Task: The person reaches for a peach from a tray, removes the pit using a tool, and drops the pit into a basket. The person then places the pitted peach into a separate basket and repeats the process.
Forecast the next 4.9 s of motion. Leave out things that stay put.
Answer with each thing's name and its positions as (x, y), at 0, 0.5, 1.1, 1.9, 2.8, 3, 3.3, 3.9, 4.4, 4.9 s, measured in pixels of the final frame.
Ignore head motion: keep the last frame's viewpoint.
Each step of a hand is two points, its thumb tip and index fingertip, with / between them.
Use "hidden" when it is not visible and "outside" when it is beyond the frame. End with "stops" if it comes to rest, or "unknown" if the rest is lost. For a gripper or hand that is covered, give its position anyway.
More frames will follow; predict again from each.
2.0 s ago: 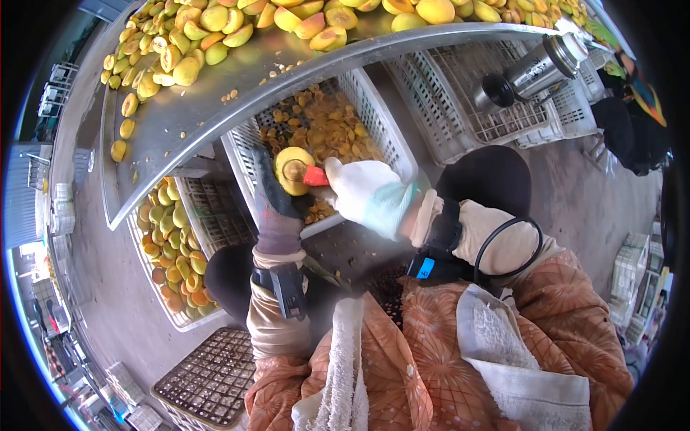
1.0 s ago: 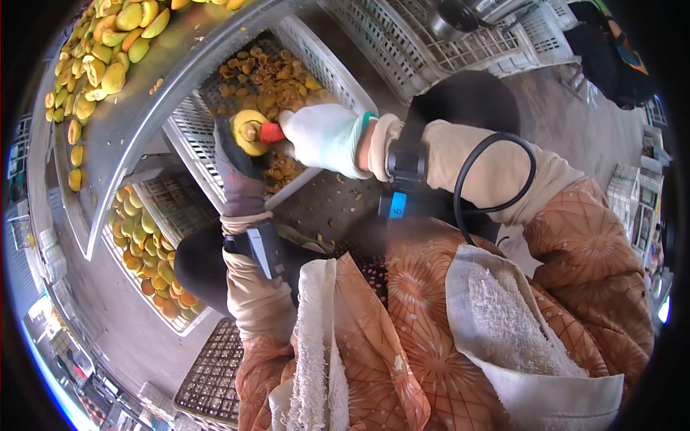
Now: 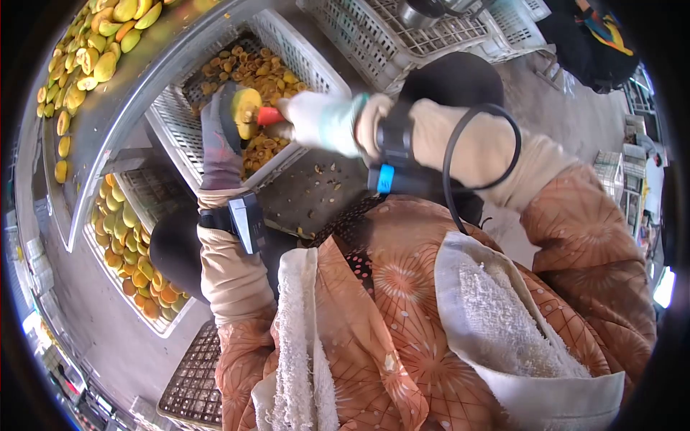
red-handled pitting tool: (267, 115) (227, 129) (218, 144) (224, 108) (241, 89) (235, 100) (235, 105) (204, 77) (238, 44) outside
yellow peach half: (246, 112) (208, 113) (217, 117) (125, 190) hidden hidden hidden hidden hidden hidden
left hand: (244, 98)/(240, 84) (145, 124)/(189, 92) (189, 91)/(197, 77) (88, 189)/(106, 167) (100, 182)/(98, 183) (99, 173)/(98, 170) (101, 171)/(99, 168) (206, 339)/(212, 330) (244, 241)/(237, 247) (136, 304)/(126, 291)
right hand: (267, 134)/(281, 123) (224, 134)/(257, 172) (205, 154)/(245, 181) (219, 125)/(242, 114) (235, 105)/(255, 99) (228, 113)/(247, 105) (229, 120)/(243, 102) (199, 93)/(227, 82) (232, 65)/(244, 48) outside

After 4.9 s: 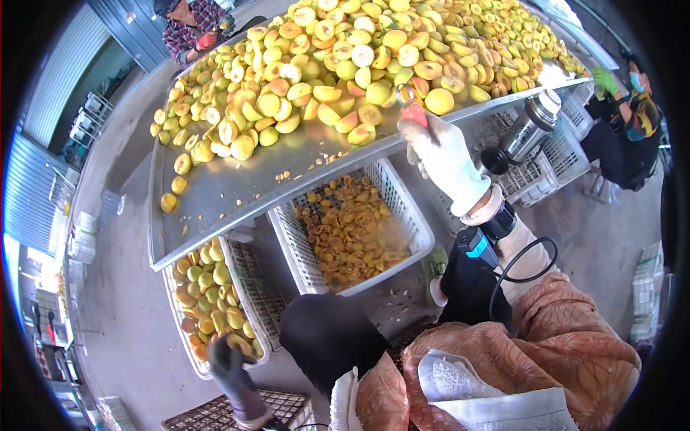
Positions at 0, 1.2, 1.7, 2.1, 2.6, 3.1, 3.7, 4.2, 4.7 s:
red-handled pitting tool: (413, 112) (385, 198) (353, 244) (350, 244) (345, 251) (345, 250) (345, 254) (348, 264) (371, 232)
orange-fleshed peach half: hidden (328, 201) (326, 237) (331, 239) (327, 241) (331, 238) (331, 241) (341, 244) (248, 266)
left hand: (233, 346)/(228, 334) (315, 193)/(331, 186) (278, 229)/(320, 213) (291, 233)/(322, 219) (297, 232)/(316, 225) (309, 228)/(318, 226) (315, 233)/(319, 225) (318, 227)/(342, 226) (232, 262)/(237, 254)
right hand: (401, 131)/(403, 136) (387, 213)/(387, 209) (354, 258)/(363, 250) (347, 253)/(351, 251) (343, 262)/(349, 258) (337, 258)/(341, 262) (337, 260)/(351, 275) (350, 267)/(371, 289) (373, 242)/(387, 233)

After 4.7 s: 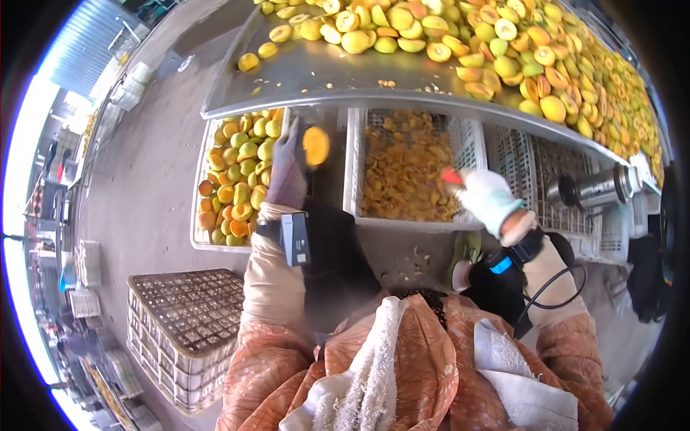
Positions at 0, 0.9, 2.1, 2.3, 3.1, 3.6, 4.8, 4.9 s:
red-handled pitting tool: (451, 177) (491, 122) (427, 167) (426, 168) (433, 162) (424, 166) (436, 178) (434, 175)
pale yellow peach half: hidden (434, 31) (409, 152) (412, 152) (416, 143) (410, 150) hidden hidden
left hand: (301, 133)/(308, 129) (440, 39)/(432, 24) (392, 143)/(385, 123) (401, 138)/(397, 124) (421, 137)/(414, 121) (417, 147)/(407, 135) (244, 112)/(238, 114) (244, 89)/(227, 81)
right hand: (449, 187)/(463, 186) (491, 131)/(498, 137) (424, 177)/(424, 179) (423, 175)/(421, 180) (430, 169)/(430, 176) (417, 164)/(413, 191) (435, 185)/(449, 189) (432, 182)/(445, 184)

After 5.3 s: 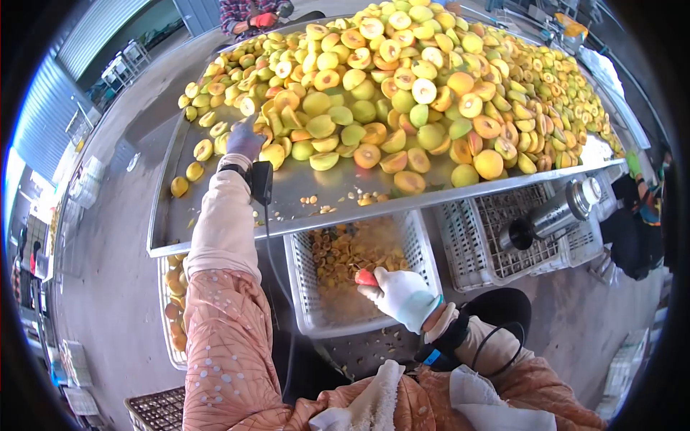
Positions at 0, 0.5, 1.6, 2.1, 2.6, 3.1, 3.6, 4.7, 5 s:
red-handled pitting tool: (365, 278) (367, 288) (362, 293) (357, 291) (359, 315) (374, 285) (378, 292) (365, 282) (361, 289)
golden peach half: hidden hidden (341, 279) (345, 275) (361, 284) hidden hidden hidden hidden
orange-fleshed peach half: (195, 170) (195, 170) (195, 170) (195, 170) (195, 170) (195, 170) (195, 170) (216, 184) (297, 261)
round yellow peach half: (273, 156) (297, 195) stops
left hand: (263, 136)/(255, 112) (277, 148)/(265, 122) (352, 281)/(333, 255) (313, 258)/(334, 249) (355, 275)/(349, 249) (195, 319)/(189, 316) (229, 339)/(199, 340) (203, 189)/(216, 175) (287, 262)/(291, 239)
right hand: (363, 289)/(382, 283) (366, 299)/(384, 292) (360, 303)/(358, 301) (354, 296)/(346, 297) (366, 296)/(377, 334) (372, 299)/(382, 290) (373, 304)/(387, 299) (363, 296)/(368, 301) (359, 302)/(360, 297)

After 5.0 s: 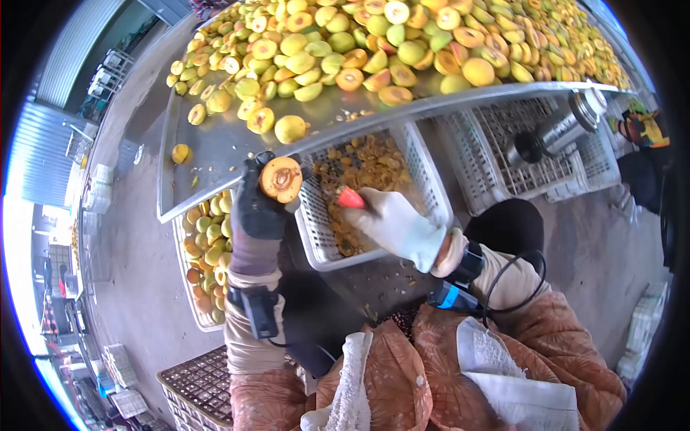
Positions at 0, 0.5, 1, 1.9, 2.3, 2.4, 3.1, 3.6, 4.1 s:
red-handled pitting tool: (349, 198) (353, 201) (339, 210) (403, 230) (387, 205) (382, 202) (383, 159) (360, 176) (369, 201)
orange-fleshed peach half: (281, 179) (330, 194) (323, 195) (218, 246) hidden hidden hidden hidden hidden
orange-fleshed peach half: (181, 153) (181, 153) (181, 153) (181, 153) (181, 153) (181, 153) (184, 151) (242, 151) (347, 187)
left hand: (271, 180)/(273, 158) (308, 186)/(318, 168) (293, 185)/(315, 179) (225, 248)/(208, 238) (196, 275)/(186, 276) (202, 266)/(186, 270) (184, 152)/(177, 139) (226, 163)/(232, 137) (352, 192)/(339, 166)
right hand: (347, 210)/(352, 209) (351, 210)/(350, 209) (331, 214)/(336, 224) (403, 236)/(413, 227) (388, 216)/(394, 203) (382, 209)/(389, 195) (382, 169)/(389, 158) (361, 194)/(367, 185) (367, 214)/(374, 210)

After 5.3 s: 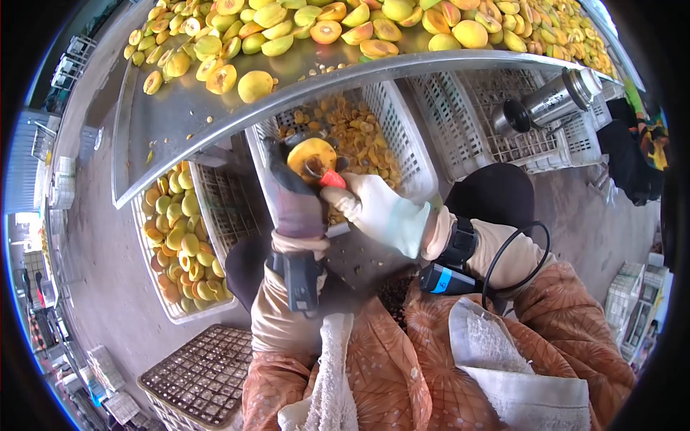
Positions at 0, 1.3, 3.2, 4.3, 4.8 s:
red-handled pitting tool: (331, 180) (330, 173) (182, 256) (336, 119) (366, 102)
orange-fleshed peach half: (312, 159) (330, 149) (179, 227) hidden hidden
left hand: (279, 144)/(303, 136) (293, 123)/(309, 124) (169, 231)/(159, 215) (112, 213)/(112, 214) (202, 51)/(214, 33)
right hand: (327, 192)/(332, 195) (334, 179)/(349, 210) (176, 260)/(212, 267) (332, 121)/(347, 147) (362, 107)/(366, 126)

